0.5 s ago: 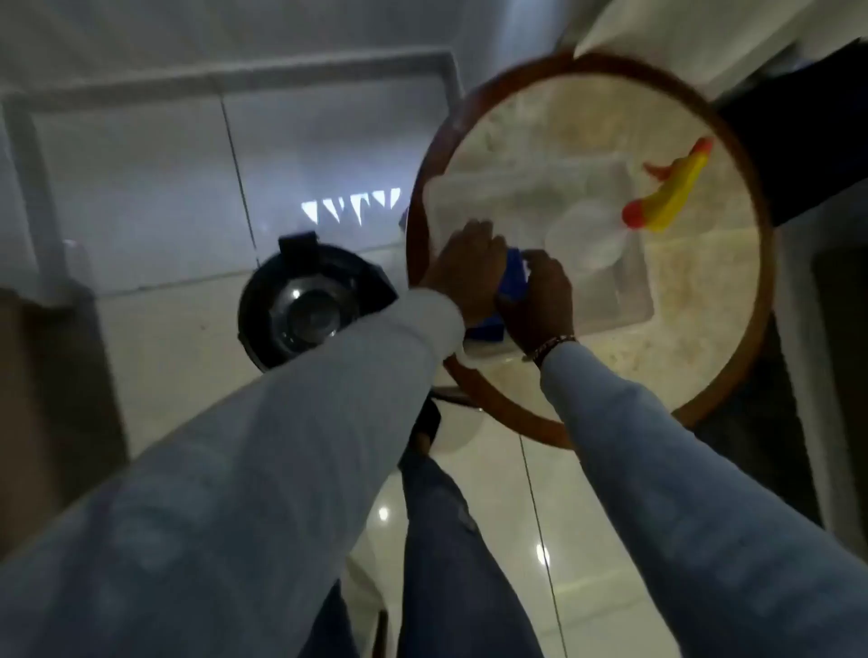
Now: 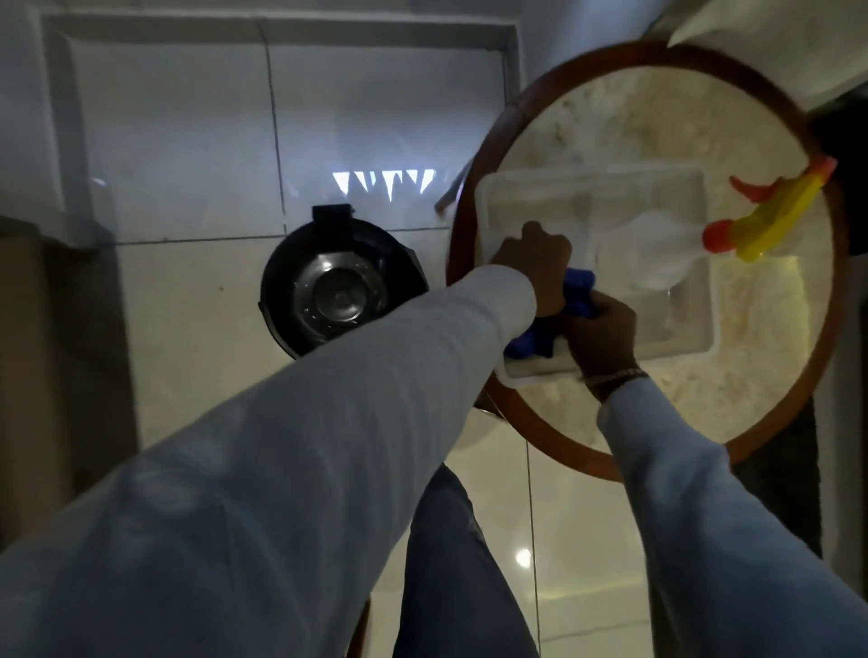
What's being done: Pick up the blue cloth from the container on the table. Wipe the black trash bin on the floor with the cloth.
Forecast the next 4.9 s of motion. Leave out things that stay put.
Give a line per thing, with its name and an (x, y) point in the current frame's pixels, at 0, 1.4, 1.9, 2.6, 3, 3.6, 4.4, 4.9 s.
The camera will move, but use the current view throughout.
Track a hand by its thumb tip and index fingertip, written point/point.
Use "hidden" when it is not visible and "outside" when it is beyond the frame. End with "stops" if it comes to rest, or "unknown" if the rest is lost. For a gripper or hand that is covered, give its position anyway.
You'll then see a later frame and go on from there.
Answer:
blue cloth: (559, 309) (348, 281) (359, 300) (352, 278) (339, 261) (321, 288) (312, 293) (320, 300)
left hand: (552, 292)/(548, 262) (316, 326)/(289, 262) (318, 324)/(290, 261) (316, 320)/(288, 260) (317, 322)/(288, 261) (318, 320)/(288, 259) (309, 328)/(288, 259) (307, 327)/(289, 259)
right hand: (553, 314)/(559, 306) (329, 292)/(356, 251) (339, 314)/(365, 278) (337, 279)/(366, 256) (331, 264)/(344, 230) (316, 299)/(312, 268) (308, 311)/(296, 282) (305, 320)/(299, 293)

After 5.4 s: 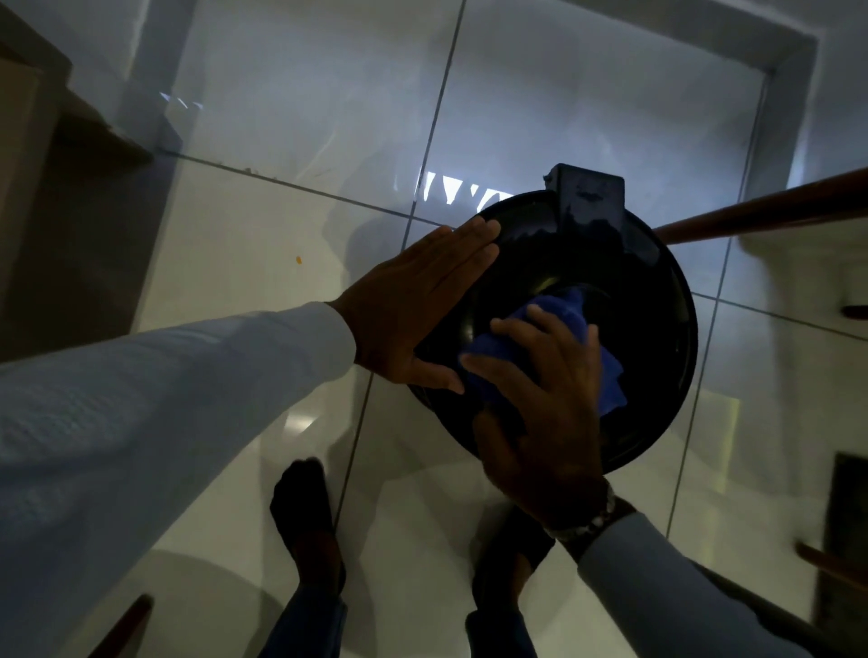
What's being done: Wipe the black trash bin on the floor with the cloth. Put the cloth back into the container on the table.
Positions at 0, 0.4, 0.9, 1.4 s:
blue cloth: (542, 358) (611, 402) (562, 444) outside
left hand: (472, 375)/(489, 246) (491, 373)/(510, 245) (491, 373)/(508, 244) outside
right hand: (482, 394)/(472, 357) (564, 444)/(584, 386) (509, 440)/(586, 424) (750, 607)/outside

